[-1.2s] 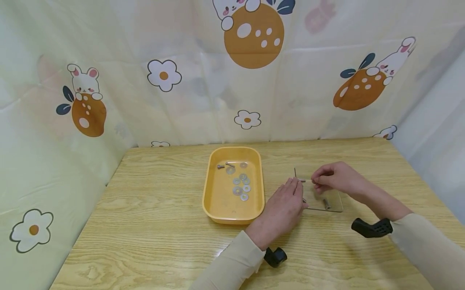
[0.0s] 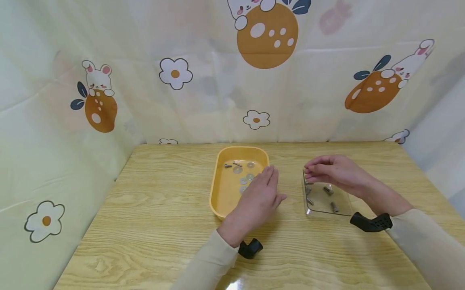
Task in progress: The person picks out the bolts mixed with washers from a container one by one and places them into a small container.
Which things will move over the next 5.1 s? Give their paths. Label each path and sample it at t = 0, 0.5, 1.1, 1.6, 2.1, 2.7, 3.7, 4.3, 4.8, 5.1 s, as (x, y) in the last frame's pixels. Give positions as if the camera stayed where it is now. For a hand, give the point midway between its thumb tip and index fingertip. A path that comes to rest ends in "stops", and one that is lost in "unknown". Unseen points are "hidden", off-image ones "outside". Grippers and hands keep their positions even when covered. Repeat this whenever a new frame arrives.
thin silver bolt: (238, 164) (238, 164) (238, 164) (238, 164) (238, 164) (238, 164) (238, 164) (227, 164) (222, 168) (222, 170)
left hand: (287, 181) (269, 181) (248, 183) (238, 188) (237, 192) (236, 192) unknown
right hand: (312, 166) (300, 165) (286, 163) (274, 161) (263, 160) (252, 157) (244, 159) (234, 161) (231, 163) (230, 163)

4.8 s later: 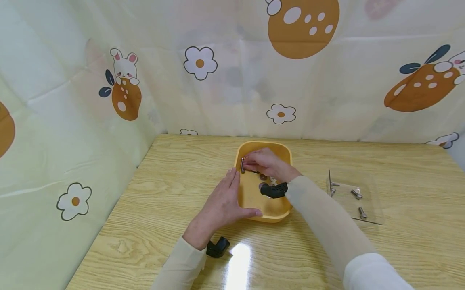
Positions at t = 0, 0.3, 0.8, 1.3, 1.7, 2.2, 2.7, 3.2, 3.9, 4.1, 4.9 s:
thin silver bolt: (242, 163) (242, 164) (241, 166) (243, 165) (245, 162) (251, 160) (257, 158) (267, 158) (292, 159) (301, 161) (346, 170)
right hand: (251, 158) (250, 158) (247, 158) (248, 159) (252, 155) (255, 153) (261, 153) (271, 152) (293, 153) (302, 154) (343, 160)

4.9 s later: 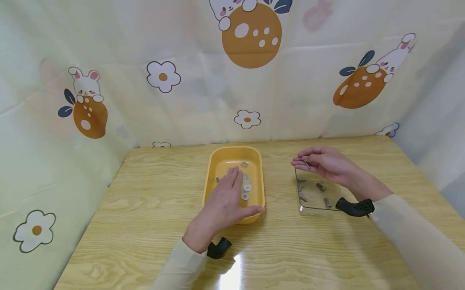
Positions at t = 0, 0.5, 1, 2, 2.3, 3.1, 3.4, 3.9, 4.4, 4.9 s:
thin silver bolt: (306, 164) (320, 168) (330, 173) (325, 204) stops
right hand: (305, 156) (320, 161) (329, 165) (332, 168) (332, 168) (323, 164) (314, 162) (300, 161) (285, 160) (271, 162)

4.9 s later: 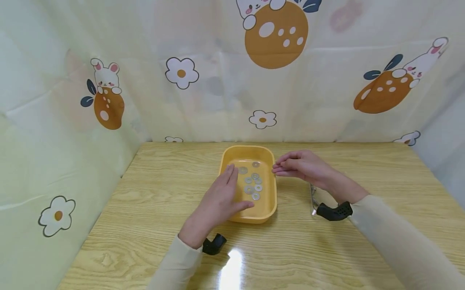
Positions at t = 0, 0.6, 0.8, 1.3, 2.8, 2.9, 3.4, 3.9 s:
left hand: (252, 184) (242, 189) (240, 190) unknown
right hand: (285, 164) (268, 166) (262, 168) (251, 171) (236, 174) stops

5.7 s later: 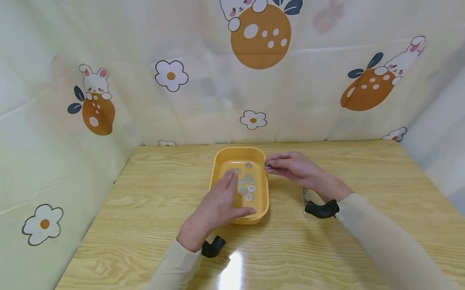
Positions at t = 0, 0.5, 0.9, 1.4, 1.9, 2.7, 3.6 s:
short silver bolt: (267, 164) (290, 164) (309, 168) (327, 173) (331, 177) (325, 181) hidden
left hand: (253, 189) (270, 188) unknown
right hand: (274, 162) (297, 162) (315, 166) (333, 171) (336, 174) (331, 177) unknown

